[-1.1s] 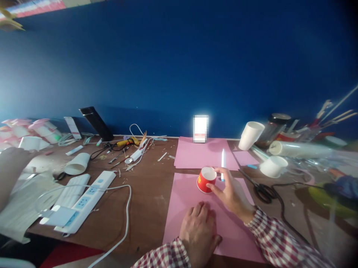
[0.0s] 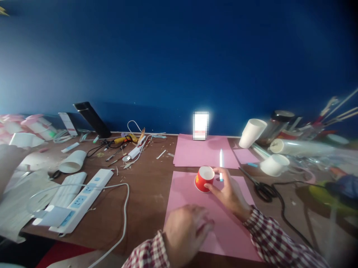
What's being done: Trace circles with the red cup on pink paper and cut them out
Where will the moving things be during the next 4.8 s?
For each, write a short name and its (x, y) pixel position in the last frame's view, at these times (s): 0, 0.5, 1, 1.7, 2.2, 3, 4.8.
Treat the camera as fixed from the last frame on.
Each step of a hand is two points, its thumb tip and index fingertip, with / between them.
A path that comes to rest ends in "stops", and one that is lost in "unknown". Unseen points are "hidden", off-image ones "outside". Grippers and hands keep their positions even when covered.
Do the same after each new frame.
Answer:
white marker with blue end: (221, 165) (222, 165) (222, 165) (223, 164) (223, 165) (254, 144) (205, 159)
left hand: (209, 225)/(211, 220) (208, 182)/(196, 167) (207, 178)/(193, 164) (177, 171)/(173, 164) (211, 181)/(209, 170) (216, 193)/(214, 178) unknown
right hand: (208, 183)/(213, 172) (209, 182)/(212, 170) (209, 182)/(213, 171) (207, 184)/(213, 172) (211, 183)/(213, 171) (255, 147)/(246, 141) (206, 156)/(207, 161)

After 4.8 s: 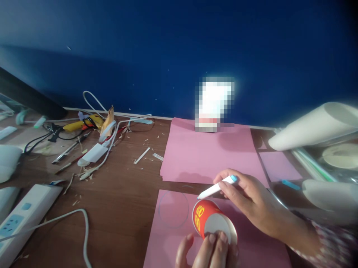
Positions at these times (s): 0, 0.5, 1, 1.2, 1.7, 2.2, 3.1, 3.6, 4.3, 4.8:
white marker with blue end: (217, 188) (215, 187) (201, 189) (186, 195) (160, 209) (163, 204) (171, 196) (187, 187) (212, 180) (225, 185)
right hand: (220, 182)/(220, 190) (218, 181)/(220, 190) (200, 180)/(206, 190) (180, 197)/(189, 197) (156, 228)/(169, 215) (158, 220)/(172, 211) (164, 209)/(176, 203) (182, 184)/(191, 187) (212, 177)/(214, 181) (229, 180)/(227, 185)

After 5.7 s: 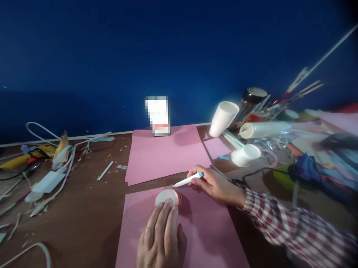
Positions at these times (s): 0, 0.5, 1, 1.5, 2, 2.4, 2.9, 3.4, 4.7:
red paper cup: (169, 200) (171, 206) (174, 220) (174, 227) (174, 226) (173, 228) (175, 224) (174, 222) (174, 220)
white marker with blue end: (189, 180) (200, 195) (203, 217) (195, 240) (190, 251) outside (159, 246) (161, 243) (194, 238)
left hand: (174, 223)/(174, 207) (172, 227)/(175, 208) (163, 233)/(177, 209) (154, 237)/(171, 210) (153, 231)/(169, 203) (154, 230)/(171, 204) (156, 228)/(170, 201) (157, 226)/(170, 200) (158, 224)/(168, 199)
right hand: (192, 179)/(190, 180) (204, 196)/(200, 193) (206, 224)/(201, 216) (199, 251)/(195, 248) (195, 262)/(190, 257) outside (163, 263)/(160, 257) (163, 260)/(160, 253) (200, 243)/(194, 241)

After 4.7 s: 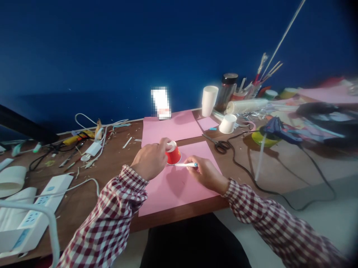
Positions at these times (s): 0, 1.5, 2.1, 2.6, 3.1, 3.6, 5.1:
red paper cup: (173, 153) (172, 149) (181, 150) (179, 153) (179, 153) (179, 153) (178, 148)
white marker with blue end: (186, 165) (207, 173) (216, 154) (191, 134) stops
left hand: (163, 152)/(169, 142) (166, 149)/(167, 143) (181, 161)/(180, 150) (199, 212)/(197, 184) (197, 214)/(195, 188) (193, 211)/(193, 189) (195, 167)/(187, 146)
right hand: (190, 167)/(186, 166) (208, 185)/(199, 184) (212, 169)/(207, 161) (180, 155)/(182, 141) (181, 156)/(183, 144) (181, 154)/(183, 142) (182, 150)/(183, 140)

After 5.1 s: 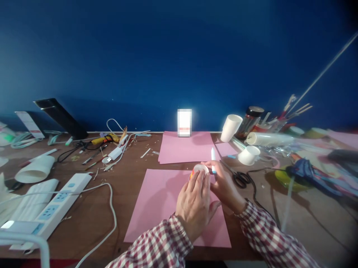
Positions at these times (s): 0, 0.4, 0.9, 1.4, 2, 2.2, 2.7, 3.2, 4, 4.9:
white marker with blue end: (213, 161) (229, 156) (208, 141) (196, 148) (208, 159) (208, 159) (208, 161) (210, 153) (181, 157) (179, 162)
left hand: (216, 199)/(210, 173) (215, 196)/(207, 172) (217, 199)/(208, 176) (211, 188)/(208, 179) (212, 191)/(208, 179) (210, 189)/(209, 177) (212, 188)/(208, 177) (205, 186)/(208, 177) stops
right hand: (203, 176)/(205, 165) (221, 169)/(218, 159) (212, 136)/(209, 139) (202, 144)/(200, 146) (210, 166)/(207, 161) (210, 167)/(207, 161) (209, 170)/(207, 164) (215, 152)/(211, 152) (178, 150)/(183, 157) (175, 159)/(180, 163)

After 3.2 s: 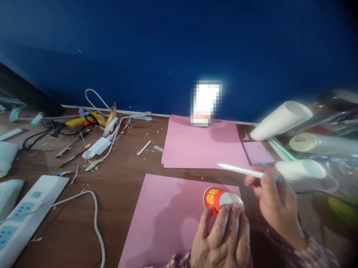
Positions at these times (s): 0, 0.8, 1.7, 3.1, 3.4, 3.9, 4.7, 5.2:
red paper cup: (222, 203) (221, 203) (222, 203) (223, 203) (233, 211) (250, 235) (247, 241) (244, 235)
white marker with blue end: (249, 172) (201, 175) (195, 181) (243, 182) (257, 198) (268, 236) outside (207, 241)
left hand: (240, 234)/(245, 218) (239, 235)/(244, 217) (241, 234)/(243, 218) (234, 235)/(244, 215) (229, 237)/(252, 216) (234, 238)/(255, 211) (249, 236)/(255, 211) (249, 230)/(250, 203)
right hand: (262, 175)/(250, 170) (198, 165)/(203, 173) (189, 176)/(196, 181) (251, 177)/(244, 179) (263, 199)/(253, 194) (272, 241)/(262, 232) outside (206, 263)/(203, 251)

